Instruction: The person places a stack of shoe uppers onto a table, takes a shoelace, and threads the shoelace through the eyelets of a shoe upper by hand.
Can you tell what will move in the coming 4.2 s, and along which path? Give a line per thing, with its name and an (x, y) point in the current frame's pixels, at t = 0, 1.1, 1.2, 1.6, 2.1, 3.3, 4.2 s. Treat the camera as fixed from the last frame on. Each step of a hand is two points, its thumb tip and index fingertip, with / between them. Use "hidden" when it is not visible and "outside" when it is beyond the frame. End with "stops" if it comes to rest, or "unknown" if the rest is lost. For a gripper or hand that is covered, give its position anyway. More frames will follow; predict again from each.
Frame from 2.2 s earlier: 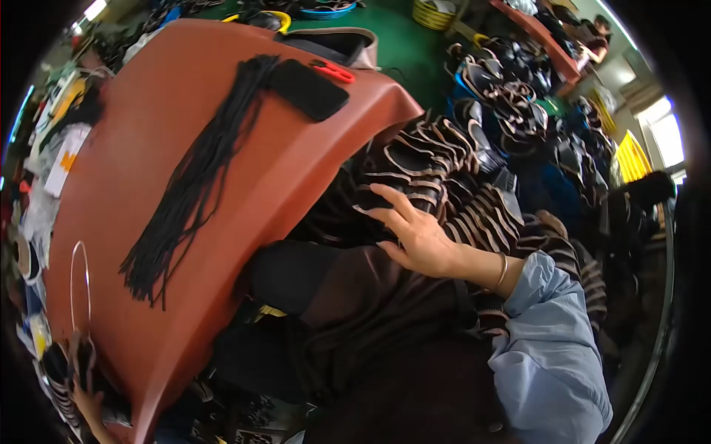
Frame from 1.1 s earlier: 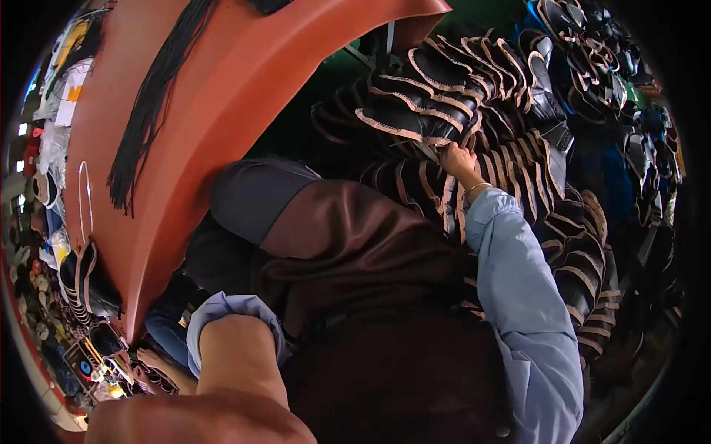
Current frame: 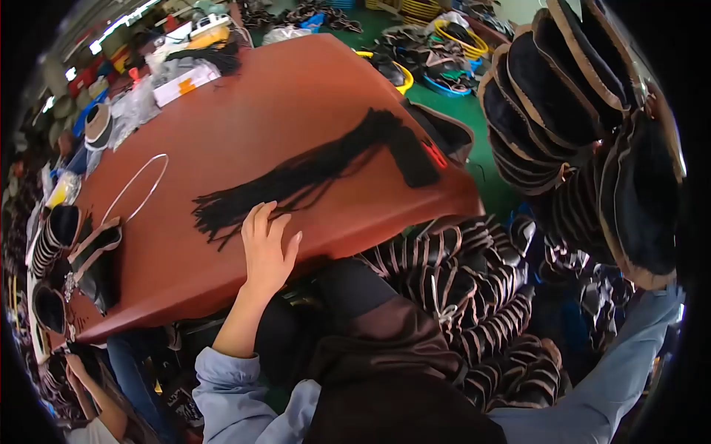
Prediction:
stack of black shoe uppers with tan edges: (583, 144) (264, 102) (268, 101) (269, 122) (276, 119) (275, 133) (263, 122)
white tie string: hidden (198, 86) (199, 86) (201, 107) (197, 114) (153, 148) (134, 191)
left hand: (293, 237)/(285, 218) (188, 134)/(173, 124) (203, 119)/(195, 120) (179, 117)/(189, 123) (180, 109)/(186, 119) (194, 116)/(197, 113) (111, 206)/(117, 204)
right hand: (610, 178)/(603, 185) (240, 74)/(255, 66) (241, 83)/(262, 77) (234, 99)/(252, 99) (234, 95)/(255, 96) (363, 64)/(371, 72) (199, 143)/(191, 113)

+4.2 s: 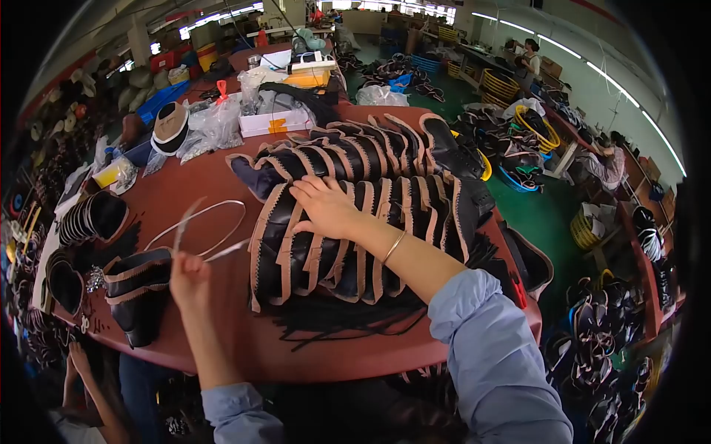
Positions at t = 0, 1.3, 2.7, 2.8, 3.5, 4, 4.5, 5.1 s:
white tie string: (206, 253) (287, 317) (189, 198) (195, 197) stops
black leather shoe upper: hidden (256, 252) (256, 252) (256, 252) (251, 247) (361, 422) (402, 421) (392, 406)
left hand: (171, 253)/(180, 257) (257, 326)/(251, 327) (156, 179)/(142, 163) (164, 181)/(154, 162) (256, 221)/(245, 215) (302, 410)/(315, 392) (418, 421)/(414, 405) (382, 396)/(373, 383)
right hand: (296, 228)/(294, 188) (305, 310)/(293, 313) unknown

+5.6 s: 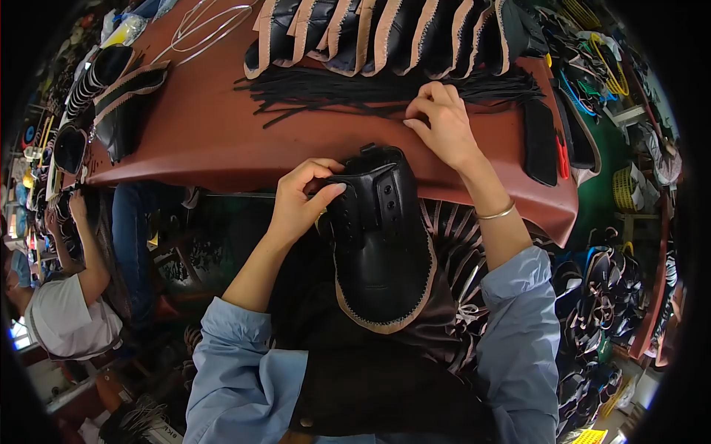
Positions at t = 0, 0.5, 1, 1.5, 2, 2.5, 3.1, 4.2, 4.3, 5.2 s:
black shoelace: (409, 113) (388, 160) (379, 226) (404, 236) (413, 238) (404, 238) (375, 214) (374, 236) (377, 235) (356, 241)
left hand: (339, 189)/(335, 178) (369, 175)/(366, 166) (252, 248)/(245, 251) (378, 231)/(381, 232) (393, 240)/(394, 238) (392, 241)/(393, 239) (347, 148)/(366, 123) (286, 264)/(286, 260) (275, 265)/(276, 261) (345, 249)/(345, 242)
right hand: (413, 116)/(414, 108) (405, 167)/(400, 151) (509, 208)/(506, 207) (419, 242)/(420, 241) (428, 241)/(425, 236) (415, 239)/(412, 232) (433, 278)/(433, 267) (364, 128)/(373, 133) (364, 112)/(372, 115) (375, 238)/(372, 236)

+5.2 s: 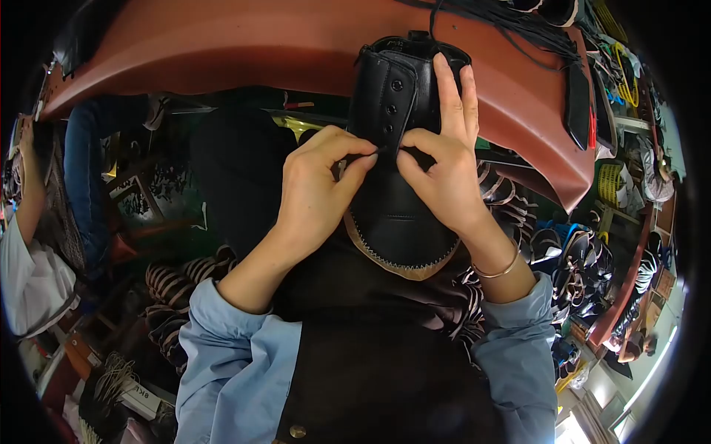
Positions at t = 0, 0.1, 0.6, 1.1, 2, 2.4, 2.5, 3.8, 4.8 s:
black shoelace: (384, 150) (381, 150) (385, 147) (430, 130) (439, 128) (409, 139) (414, 141) (396, 137) (395, 120)
left hand: (367, 159)/(369, 149) (363, 161)/(364, 149) (365, 151)/(370, 144) (346, 160)/(347, 134) (337, 55)/(332, 42) (211, 135)/(208, 135) (243, 138)/(242, 137) (170, 75)/(173, 74) (374, 111)/(381, 102)
right hand: (408, 150)/(407, 147) (406, 150)/(406, 148) (402, 152)/(401, 145) (595, 107)/(596, 99) (493, 147)/(494, 142) (563, 136)/(563, 134) (576, 133)/(572, 131) (502, 145)/(510, 132) (413, 115)/(414, 112)

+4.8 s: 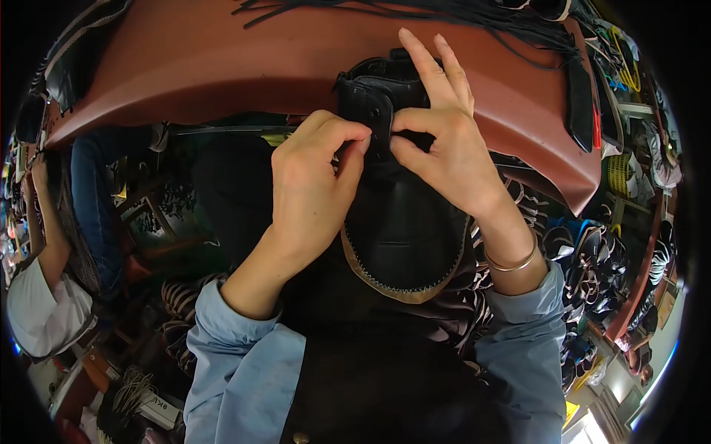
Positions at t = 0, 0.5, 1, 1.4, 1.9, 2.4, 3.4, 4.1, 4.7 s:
black leather shoe upper: (398, 186) (398, 185) (400, 185) (416, 183) (412, 176) (412, 176) (451, 181) (440, 177) (439, 172)
black shoelace: (379, 150) (378, 145) (377, 144) (436, 153) (411, 158) (413, 148) (492, 124) (445, 141) (434, 135)
left hand: (357, 142)/(363, 133) (351, 140)/(354, 120) (356, 146)/(356, 133) (406, 142)/(421, 118) (311, 138)/(320, 121) (304, 155)/(312, 138) (467, 138)/(469, 125) (423, 117)/(437, 107) (375, 123)/(386, 112)
right hand: (398, 141)/(398, 139) (398, 144)/(396, 135) (390, 141)/(391, 139) (575, 119)/(575, 122) (493, 143)/(515, 145) (465, 141)/(474, 132) (509, 112)/(509, 95) (468, 130)/(465, 122) (485, 120)/(490, 106)

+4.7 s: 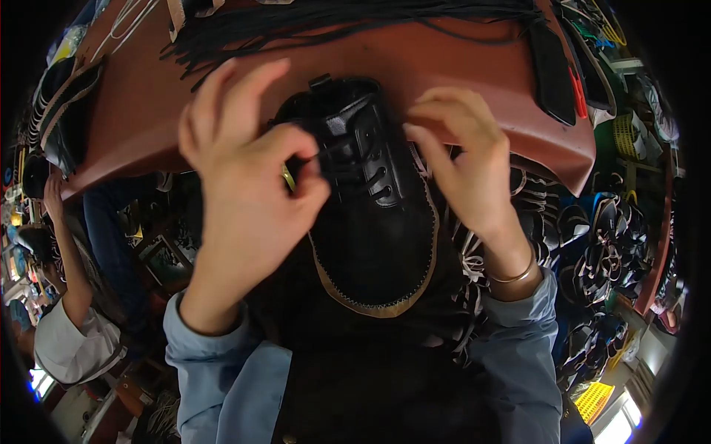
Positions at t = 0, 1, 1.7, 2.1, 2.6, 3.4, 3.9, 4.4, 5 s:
black leather shoe upper: (364, 200) (354, 202) (356, 201) (356, 201) (351, 206) stops
black shoelace: (353, 164) (307, 166) (332, 170) (339, 181) (289, 194) (317, 192) (321, 184) stops
left hand: (293, 168)/(296, 158) (304, 172)/(286, 150) (260, 166)/(271, 155) (299, 204)/(289, 201) (144, 220)/(135, 197) (301, 203)/(297, 198) (312, 194)/(307, 190) (304, 201)/(299, 184) (307, 192)/(301, 181)
right hand: (419, 127)/(420, 111) (326, 160)/(314, 152) (388, 84)/(371, 67) (426, 139)/(413, 118) (354, 179)/(341, 172) (343, 181)/(345, 182) (342, 182)/(343, 181) (342, 182)/(343, 181) (342, 179)/(341, 174)

